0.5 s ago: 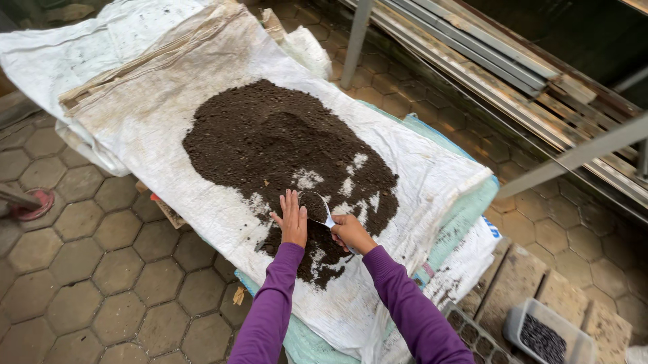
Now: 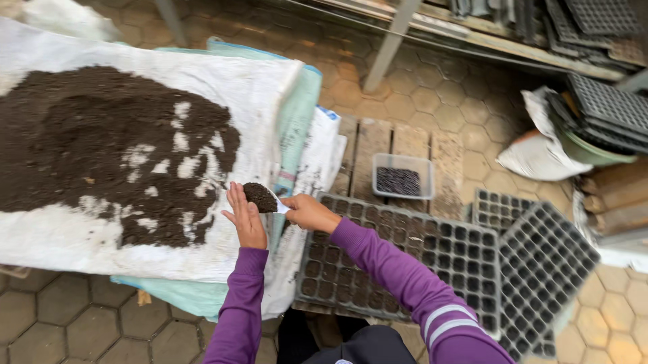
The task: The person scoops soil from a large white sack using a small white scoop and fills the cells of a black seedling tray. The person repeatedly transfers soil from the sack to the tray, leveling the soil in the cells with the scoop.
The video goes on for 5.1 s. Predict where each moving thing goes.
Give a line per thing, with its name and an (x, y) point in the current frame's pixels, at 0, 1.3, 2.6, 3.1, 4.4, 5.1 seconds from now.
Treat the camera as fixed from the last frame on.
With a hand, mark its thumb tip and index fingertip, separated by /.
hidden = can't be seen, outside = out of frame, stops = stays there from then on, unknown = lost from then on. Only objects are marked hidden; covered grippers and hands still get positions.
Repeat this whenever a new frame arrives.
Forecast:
small white scoop: (264, 199) (435, 249) (441, 247) (444, 246) stops
left hand: (252, 205)/(240, 185) (441, 270)/(434, 248) (449, 269)/(441, 245) (430, 258)/(421, 241) (443, 258)/(438, 239) (426, 257)/(419, 235)
right hand: (291, 215)/(279, 205) (460, 267)/(444, 256) (466, 260)/(458, 251) (469, 257)/(462, 250) (470, 254)/(467, 253) (474, 257)/(465, 250)

